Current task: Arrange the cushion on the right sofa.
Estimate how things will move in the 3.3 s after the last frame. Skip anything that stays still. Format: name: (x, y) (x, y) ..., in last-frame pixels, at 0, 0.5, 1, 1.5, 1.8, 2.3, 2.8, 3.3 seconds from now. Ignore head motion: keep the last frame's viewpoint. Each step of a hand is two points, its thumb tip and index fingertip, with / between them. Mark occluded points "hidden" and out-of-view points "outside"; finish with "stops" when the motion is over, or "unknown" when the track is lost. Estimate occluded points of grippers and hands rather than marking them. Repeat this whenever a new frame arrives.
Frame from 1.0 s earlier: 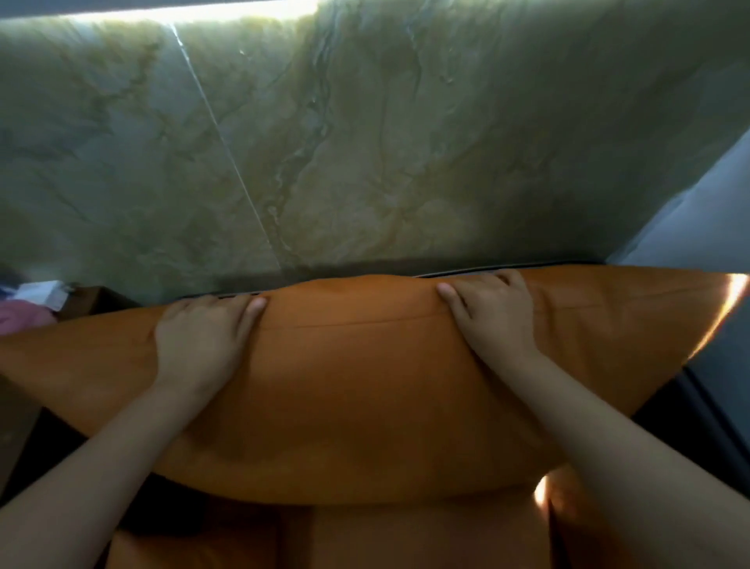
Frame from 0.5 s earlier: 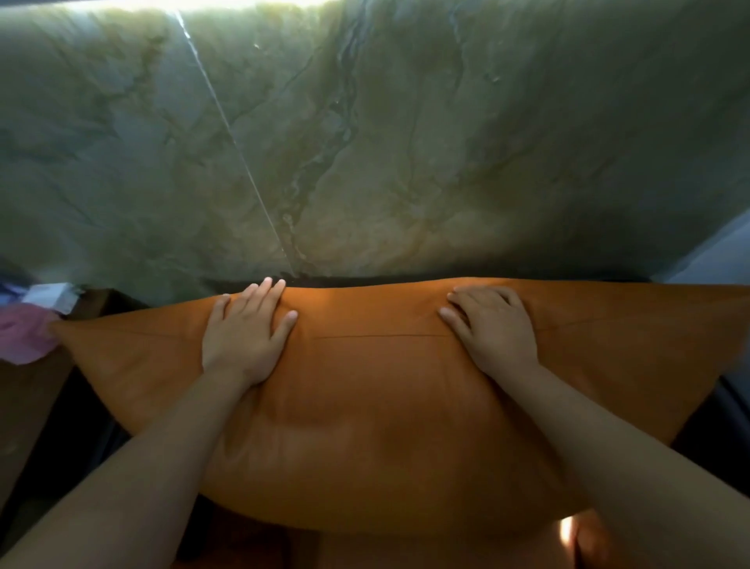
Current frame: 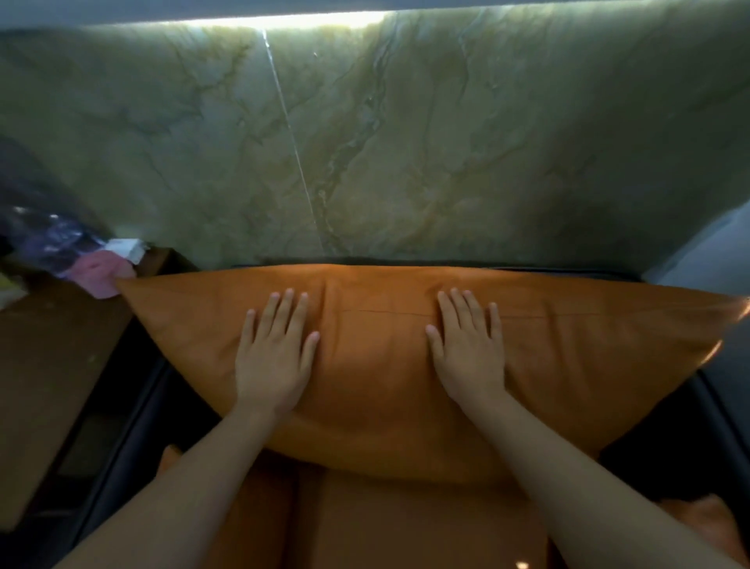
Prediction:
small orange leather cushion: (240, 516) (240, 516) outside outside outside (203, 568) stops
small orange leather cushion: (697, 530) (697, 530) (697, 530) (697, 530) (697, 530) (697, 530) outside outside
left hand: (314, 330)/(301, 296) (171, 556)/(153, 489) outside outside/(133, 550) outside/(130, 547) outside outside outside
right hand: (430, 319)/(442, 291) (209, 557)/(253, 481) outside outside outside outside outside outside

